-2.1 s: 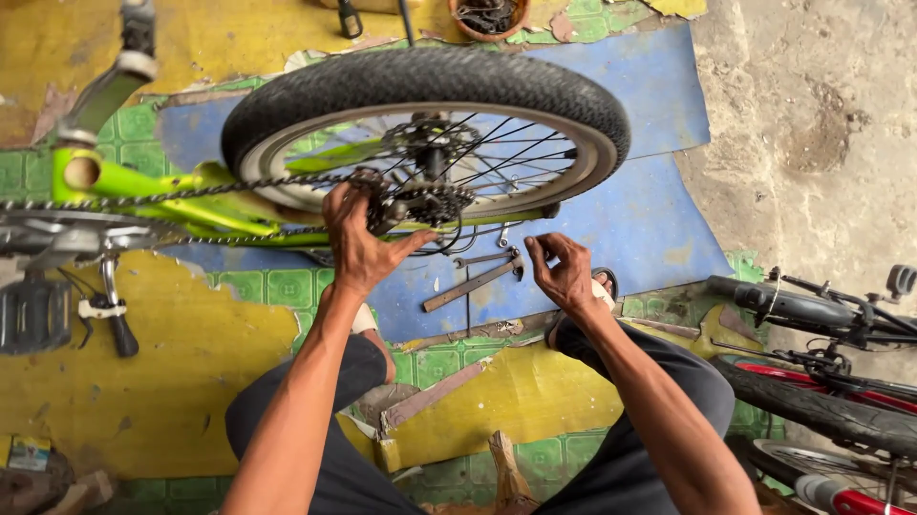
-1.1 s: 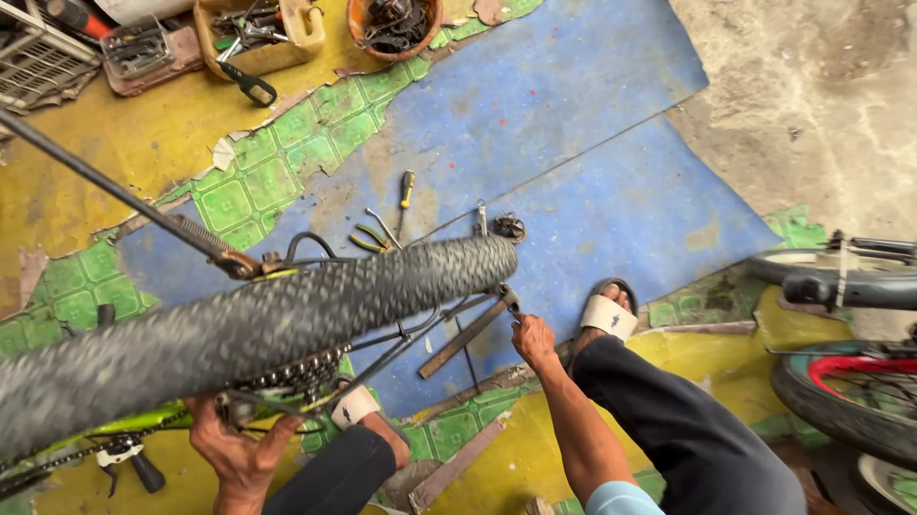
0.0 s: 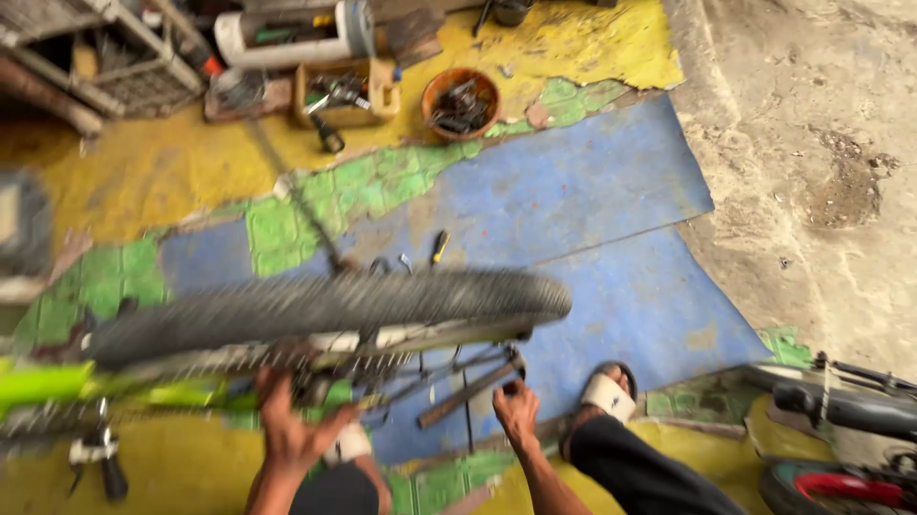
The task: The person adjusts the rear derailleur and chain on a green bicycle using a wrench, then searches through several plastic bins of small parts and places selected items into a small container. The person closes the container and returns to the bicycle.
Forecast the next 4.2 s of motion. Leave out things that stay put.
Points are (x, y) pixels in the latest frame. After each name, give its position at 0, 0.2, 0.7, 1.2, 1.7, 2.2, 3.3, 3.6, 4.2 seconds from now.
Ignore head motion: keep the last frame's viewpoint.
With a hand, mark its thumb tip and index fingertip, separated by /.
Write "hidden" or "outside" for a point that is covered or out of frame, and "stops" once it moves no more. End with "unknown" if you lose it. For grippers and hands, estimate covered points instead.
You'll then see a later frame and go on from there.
small metal axle nut: (510, 388) (489, 395) (476, 405) (483, 403) (477, 406) (472, 411) (446, 397) (436, 398) hidden
left hand: (354, 404)/(312, 364) (367, 399)/(321, 352) (395, 396)/(348, 335) (375, 399)/(316, 342) (256, 372)/(232, 356) (253, 354)/(206, 331) (274, 346)/(223, 331) (277, 342)/(214, 333) (264, 345)/(208, 335)
right hand: (493, 377)/(501, 377) (474, 390)/(477, 393) (467, 421)/(470, 406) (478, 412)/(482, 403) (472, 419)/(480, 409) (465, 423)/(471, 410) (439, 410)/(447, 395) (431, 409)/(437, 395) (494, 379)/(499, 370)

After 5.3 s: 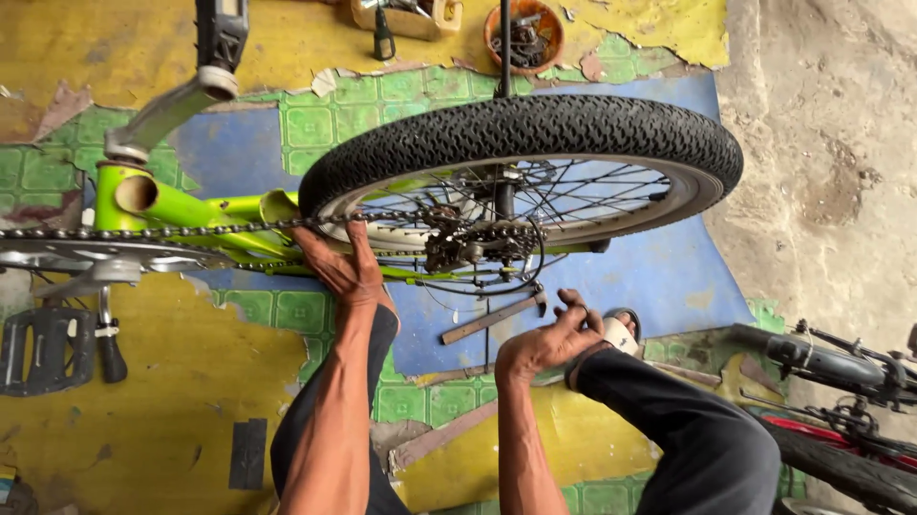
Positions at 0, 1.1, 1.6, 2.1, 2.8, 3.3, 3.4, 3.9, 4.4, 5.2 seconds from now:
right hand: (582, 304)/(585, 302) (514, 281)/(519, 273) (513, 279)/(519, 270) (507, 269)/(512, 276) (565, 292)/(536, 282) (549, 232)/(540, 228) (571, 237)/(545, 231) (572, 232)/(564, 219) (573, 246)/(564, 239) (505, 261)/(517, 274)

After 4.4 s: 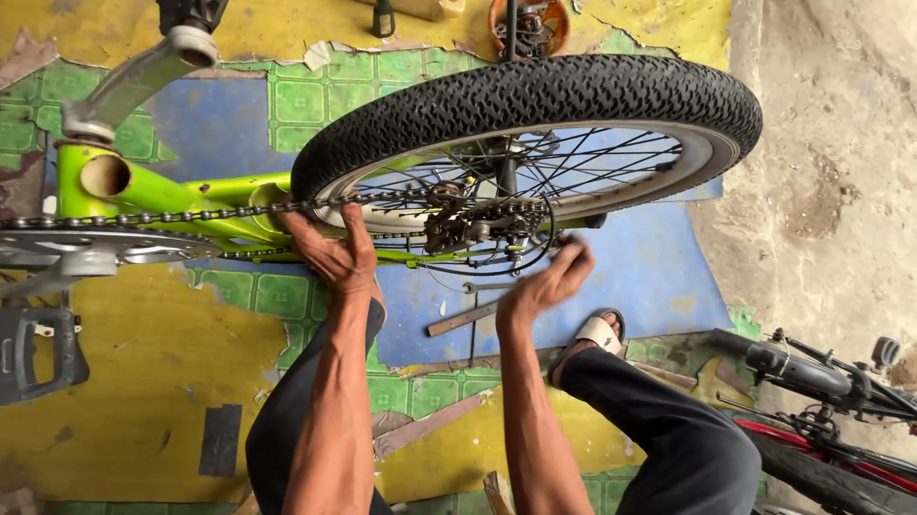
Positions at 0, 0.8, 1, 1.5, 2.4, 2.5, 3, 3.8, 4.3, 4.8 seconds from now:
dark open-end wrench: (489, 286) (489, 286) (489, 286) (489, 286) (543, 338) (552, 339) (603, 267) (589, 272) (581, 270) (568, 264)
small metal axle nut: (514, 250) (510, 254) (505, 268) (509, 264) (516, 256) (516, 256) (516, 256) (519, 265) (520, 263) (523, 256)
left hand: (348, 205)/(283, 192) (346, 205)/(280, 187) (338, 201)/(281, 184) (269, 225)/(241, 212) (343, 201)/(292, 187) (350, 200)/(295, 187) (360, 202)/(291, 188) stops
right hand: (578, 247)/(569, 239) (510, 259)/(521, 272) (504, 272)/(511, 276) (500, 299)/(509, 273) (564, 328)/(567, 325) (583, 333)/(585, 331) (649, 275)/(658, 269) (629, 273)/(636, 269) (628, 272)/(620, 244) (600, 260)/(602, 269)

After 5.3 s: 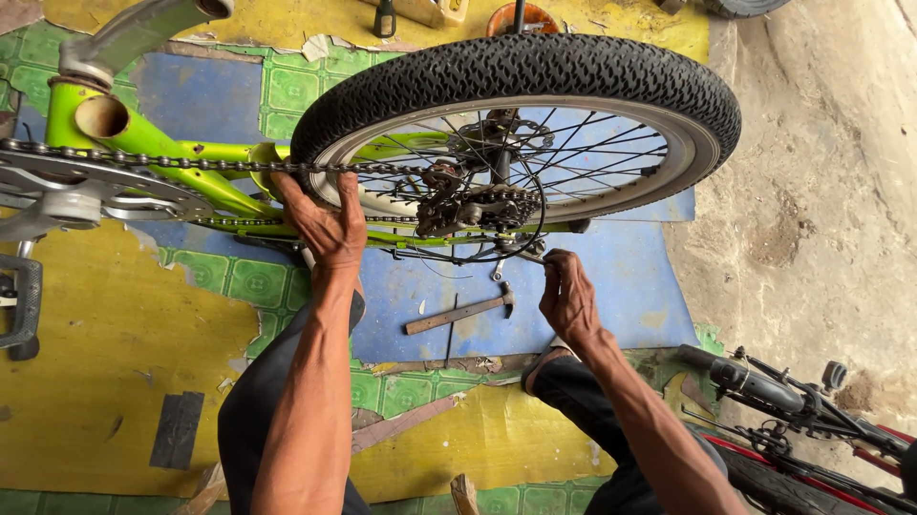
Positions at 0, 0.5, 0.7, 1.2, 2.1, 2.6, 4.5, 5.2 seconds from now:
dark open-end wrench: (530, 257) (542, 283) (518, 318) (469, 339) stops
small metal axle nut: (503, 246) (497, 244) (497, 244) (497, 244) (497, 249) (496, 273) (518, 335) (523, 358)
right hand: (552, 264)/(550, 258) (538, 300)/(531, 307) (515, 328)/(508, 334) (510, 299)/(507, 296) (507, 249)/(501, 256) (511, 271)/(502, 274) (519, 343)/(518, 348) (518, 369)/(528, 356)

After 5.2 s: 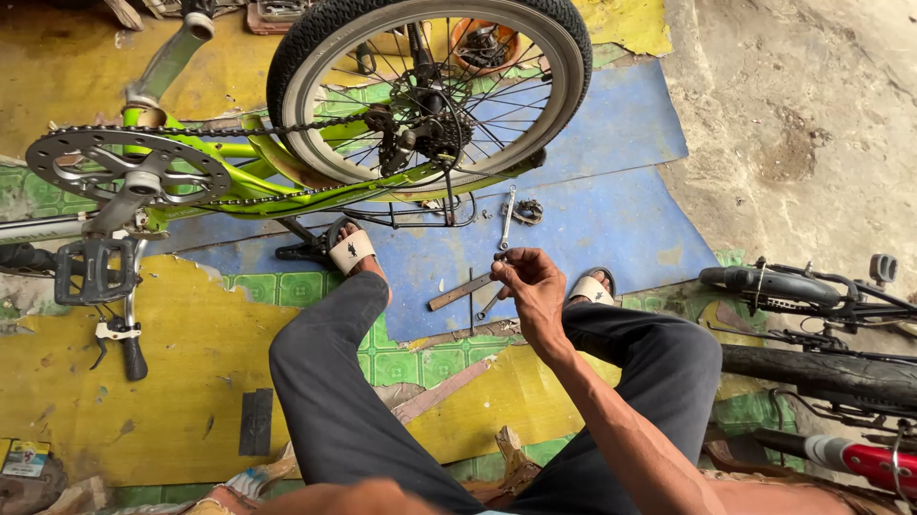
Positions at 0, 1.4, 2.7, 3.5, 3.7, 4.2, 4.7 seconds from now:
small metal axle nut: (500, 257) (493, 279) (514, 307) hidden hidden hidden hidden
left hand: outside (481, 283)/(491, 288) (493, 303)/(503, 321) (431, 271)/(438, 281) (428, 262)/(434, 271) (494, 252)/(487, 258) (548, 261)/(536, 265)
right hand: (497, 265)/(506, 257) (494, 294)/(498, 273) (522, 320)/(527, 295) (535, 292)/(538, 284) (530, 296)/(536, 294) (537, 266)/(536, 266) (599, 223)/(604, 224)

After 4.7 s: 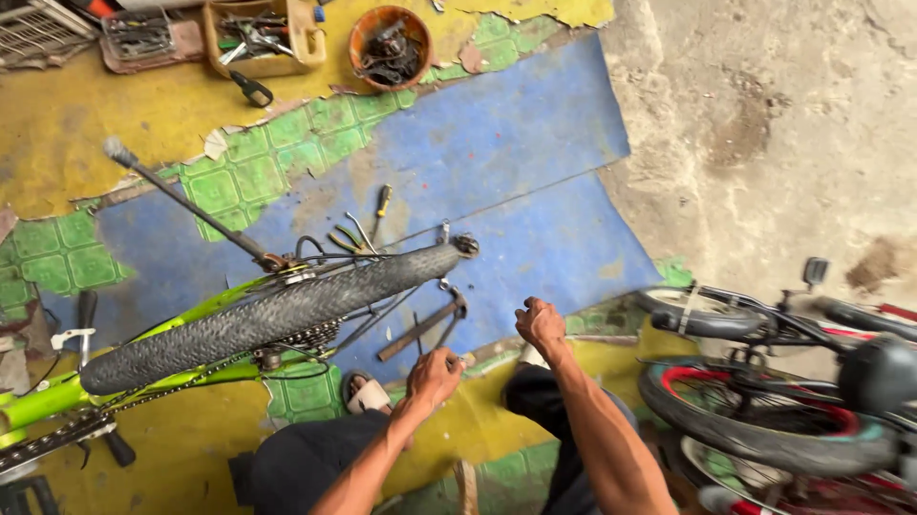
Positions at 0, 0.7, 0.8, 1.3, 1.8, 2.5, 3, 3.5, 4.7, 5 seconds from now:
left hand: (465, 360)/(456, 361) (583, 307)/(570, 308) (601, 292)/(585, 296) (613, 137)/(585, 147) outside/(529, 28) outside outside outside outside outside
right hand: (514, 306)/(523, 298) (627, 302)/(628, 295) (644, 289)/(643, 283) (648, 145)/(646, 143) outside outside outside outside outside outside

